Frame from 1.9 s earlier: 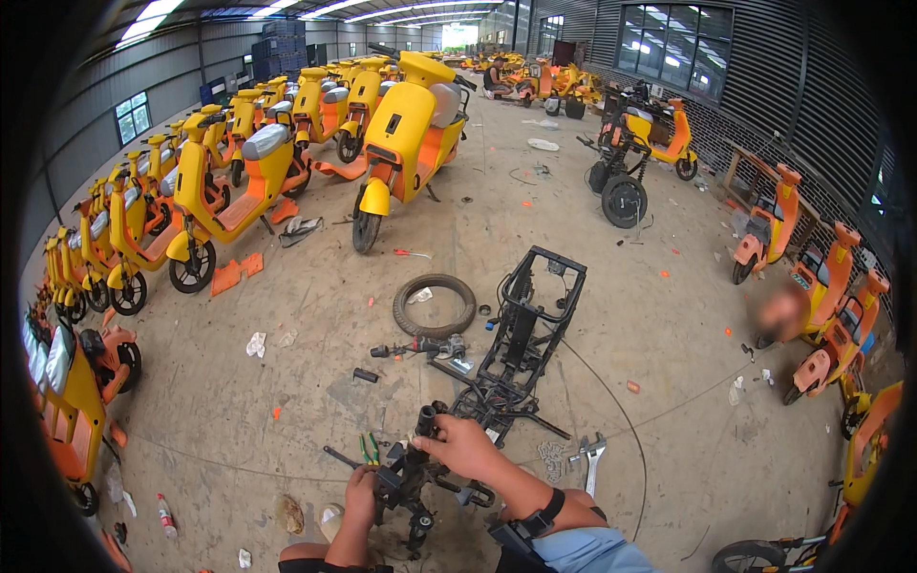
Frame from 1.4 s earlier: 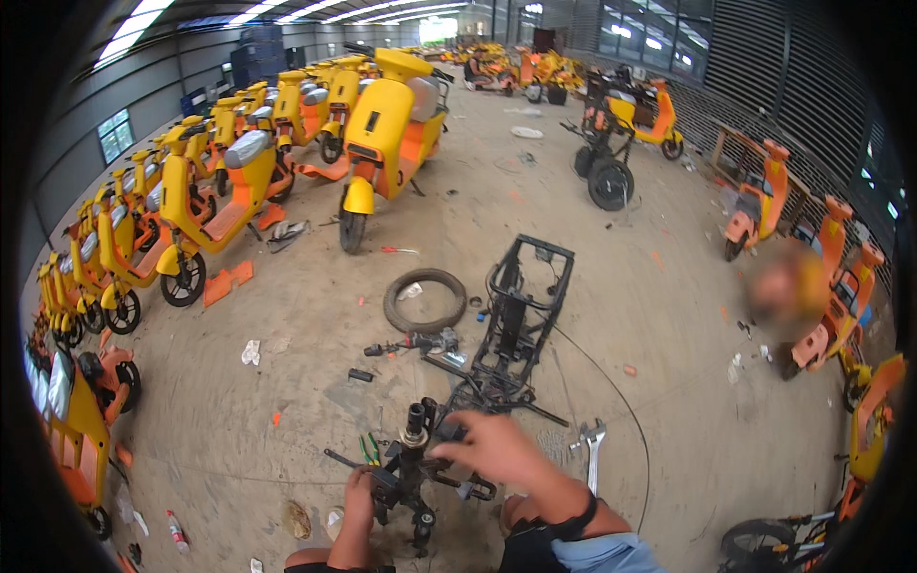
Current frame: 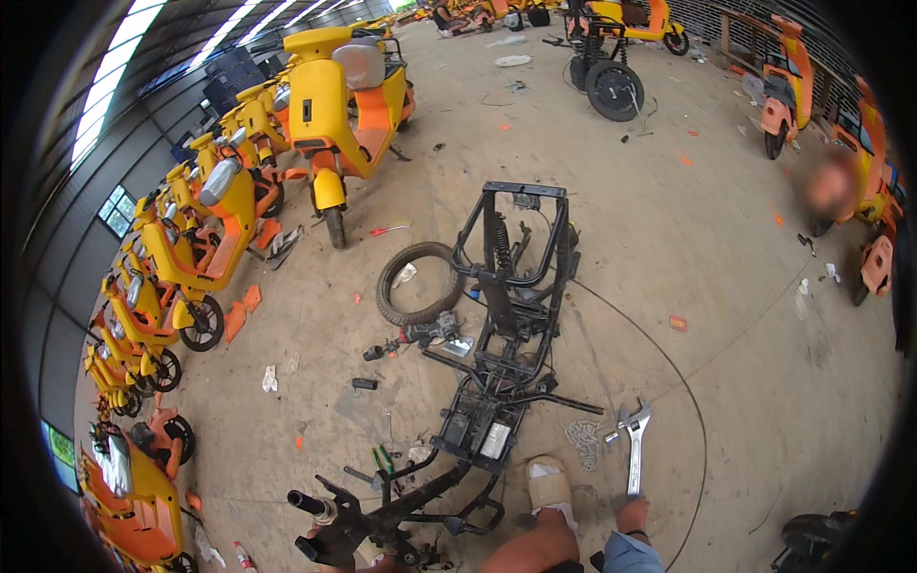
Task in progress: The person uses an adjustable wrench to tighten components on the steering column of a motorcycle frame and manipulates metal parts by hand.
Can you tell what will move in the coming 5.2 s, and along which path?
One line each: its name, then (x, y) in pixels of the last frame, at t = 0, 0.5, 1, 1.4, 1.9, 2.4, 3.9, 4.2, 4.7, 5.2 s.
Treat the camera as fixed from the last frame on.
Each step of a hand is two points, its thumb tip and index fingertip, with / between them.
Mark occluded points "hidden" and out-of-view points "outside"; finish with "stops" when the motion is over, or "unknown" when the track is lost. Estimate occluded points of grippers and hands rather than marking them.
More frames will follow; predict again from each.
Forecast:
large silver adjustable wrench: (635, 450) (643, 454) (638, 446) (617, 345) (423, 572) outside outside outside outside outside
black front fork with steering column: (348, 530) (352, 535) (365, 516) (373, 513) (336, 547) stops
left hand: (307, 514)/(333, 493) (346, 528)/(344, 510) (339, 506)/(349, 501) (348, 503)/(354, 495) (309, 527)/(303, 516) (342, 563)/(346, 552) outside outside outside outside
right hand: (620, 508)/(637, 500) (638, 505)/(653, 499) (643, 457)/(650, 457) (613, 464)/(631, 444) (409, 533)/(401, 527) (398, 537)/(375, 533) (435, 496)/(428, 512) (434, 498)/(431, 513) (448, 493)/(436, 508) (442, 497)/(432, 519)

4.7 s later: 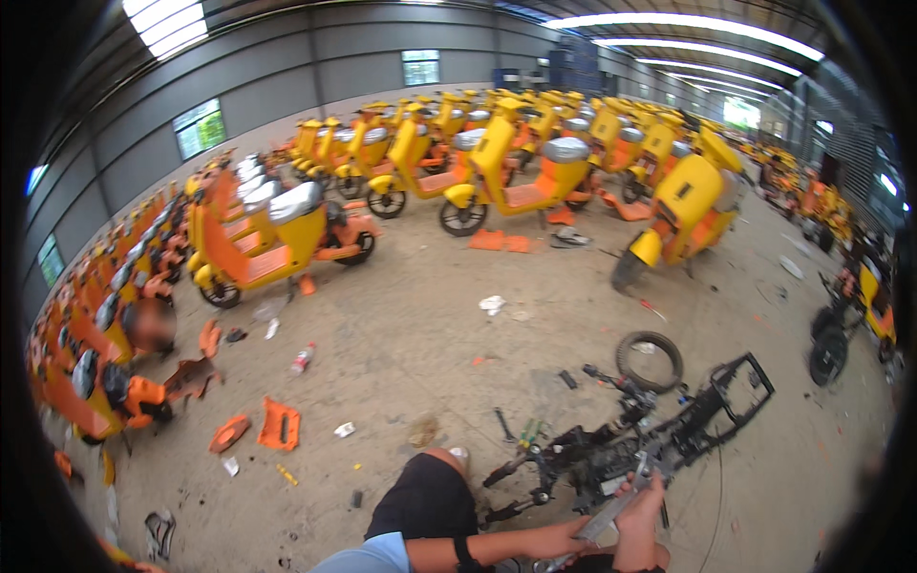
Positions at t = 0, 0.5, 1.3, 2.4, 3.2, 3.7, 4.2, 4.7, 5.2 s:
large silver adjustable wrench: (616, 507) (614, 502) (611, 498) (572, 489) (589, 492) (588, 494) (582, 486) (542, 411) (535, 394)
left hand: (592, 545)/(595, 536) (585, 547)/(595, 534) (577, 553)/(579, 542) (543, 544)/(547, 533) (573, 553)/(584, 531) (575, 552)/(582, 531) (567, 542)/(572, 520) (447, 395)/(479, 390) (462, 343)/(465, 357)
right hand: (664, 466)/(641, 472) (656, 467)/(634, 476) (646, 461)/(628, 470) (599, 452)/(585, 456) (612, 443)/(588, 457) (611, 441)/(586, 458) (597, 449)/(578, 452) (569, 424)/(565, 418) (548, 405)/(544, 391)

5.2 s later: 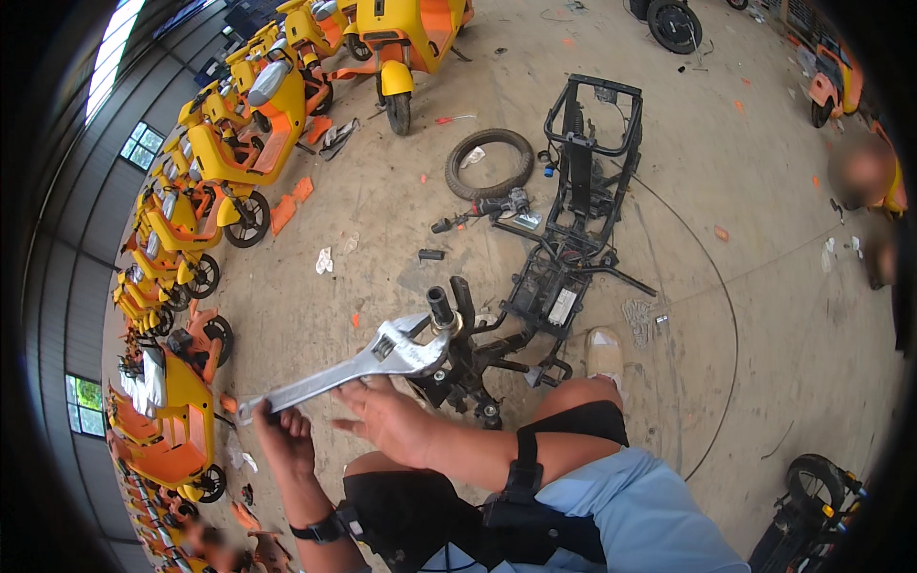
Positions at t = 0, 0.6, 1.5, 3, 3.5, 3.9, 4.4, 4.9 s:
large silver adjustable wrench: (351, 370) (450, 465) (497, 439) (353, 452) (484, 460) (503, 445) (510, 425) (458, 428)
left hand: (261, 398)/(274, 404) (492, 568)/(457, 553) (553, 525)/(535, 514) (290, 516)/(297, 501) (537, 555)/(525, 557) (572, 529)/(572, 525) (594, 515)/(597, 512) (492, 538)/(473, 529)
right hand: (352, 388)/(348, 366) (447, 427)/(433, 436) (473, 387)/(463, 400) (362, 440)/(350, 429) (468, 427)/(455, 430) (477, 403)/(468, 413) (481, 390)/(471, 404) (448, 402)/(433, 404)

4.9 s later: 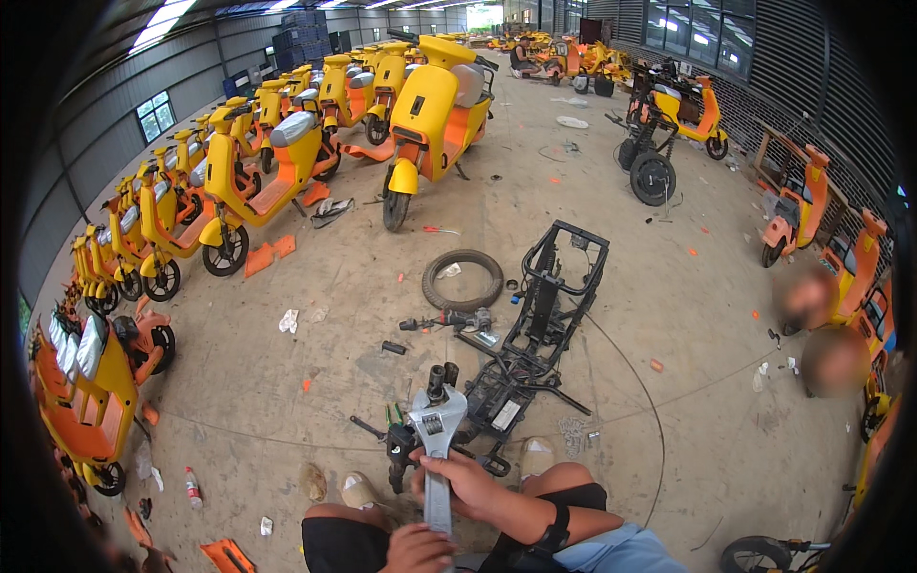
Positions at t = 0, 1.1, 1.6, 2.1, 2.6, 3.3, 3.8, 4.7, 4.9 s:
large silver adjustable wrench: (437, 476) (343, 496) (475, 512) (486, 499) (495, 480) (398, 487) (340, 416) (459, 504) (477, 499)
left hand: (460, 569)/(448, 556) (274, 553)/(281, 533) outside outside/(557, 560) (544, 549)/(571, 526) (394, 561)/(350, 528) (235, 415)/(244, 410) outside outside
right hand: (426, 457)/(410, 459) (358, 474)/(326, 484) (462, 483)/(449, 510) (463, 461)/(455, 492) (463, 444)/(461, 473) (403, 453)/(385, 470) (327, 432)/(316, 412) (446, 475)/(424, 487) (454, 465)/(433, 477)

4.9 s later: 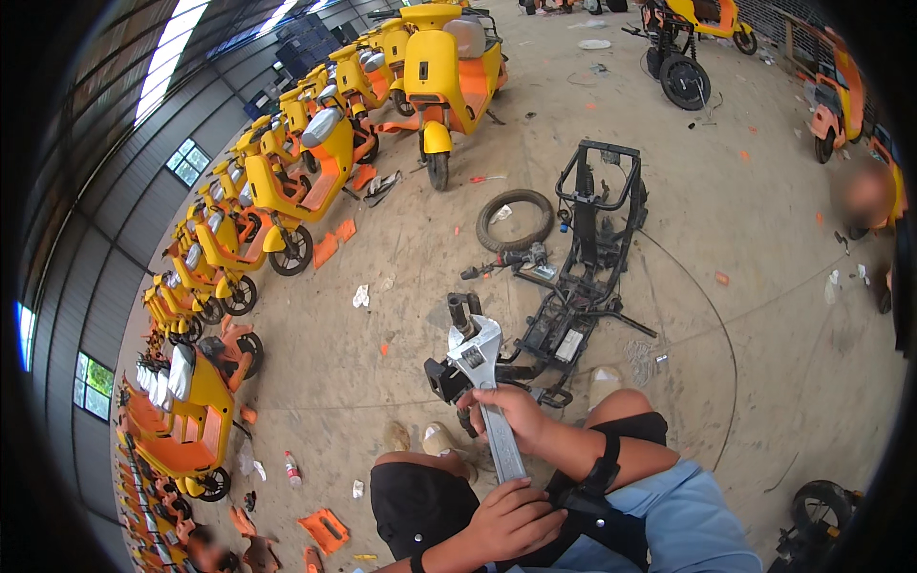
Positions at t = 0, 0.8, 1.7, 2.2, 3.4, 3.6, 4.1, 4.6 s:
large silver adjustable wrench: (496, 423) (518, 399) (394, 353) (363, 406) (487, 412) (475, 414) (416, 398) (399, 351)
left hand: (556, 520)/(563, 510) (603, 492)/(610, 465) (311, 367)/(321, 362) (270, 444)/(283, 436) (537, 502)/(524, 489) (520, 504)/(501, 491) (369, 454)/(356, 426) (319, 353)/(330, 349)
right hand: (479, 391)/(462, 404) (493, 375)/(477, 387) (384, 355)/(382, 342) (357, 405)/(346, 405) (475, 392)/(461, 402) (463, 394)/(453, 404) (412, 401)/(399, 392) (372, 355)/(390, 341)

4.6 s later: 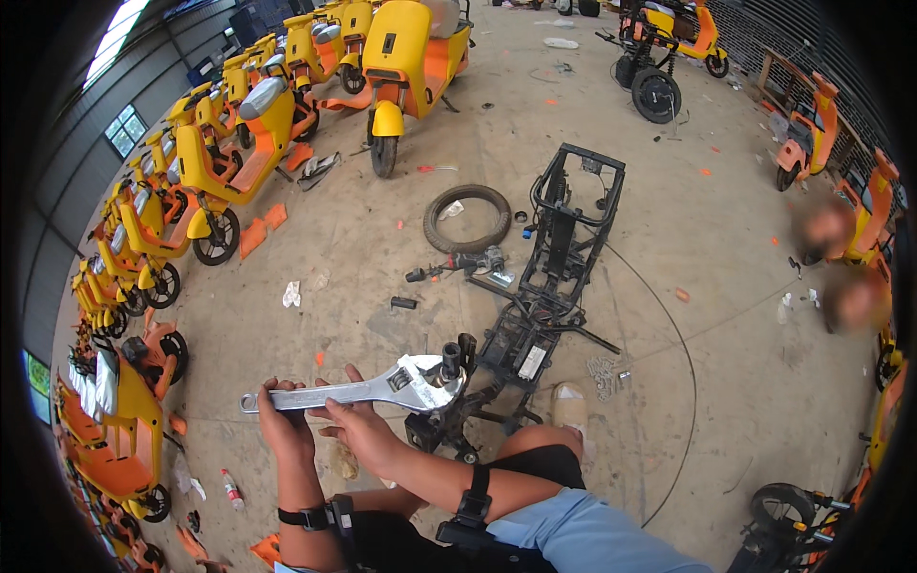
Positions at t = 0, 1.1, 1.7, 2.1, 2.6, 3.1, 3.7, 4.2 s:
large silver adjustable wrench: (358, 391) (460, 510) (484, 488) (480, 489) (381, 454) (355, 403) (339, 486) (477, 516)
left hand: (258, 395)/(270, 389) outside (540, 567)/(525, 564) (532, 562)/(512, 559) (299, 522)/(300, 503) (236, 410)/(245, 411) (253, 549)/(247, 534) outside
right hand: (329, 404)/(344, 377) (454, 489)/(427, 492) (467, 454)/(439, 468) (459, 451)/(434, 462) (385, 453)/(361, 432) (344, 423)/(337, 381) (349, 473)/(319, 478) (462, 478)/(437, 492)

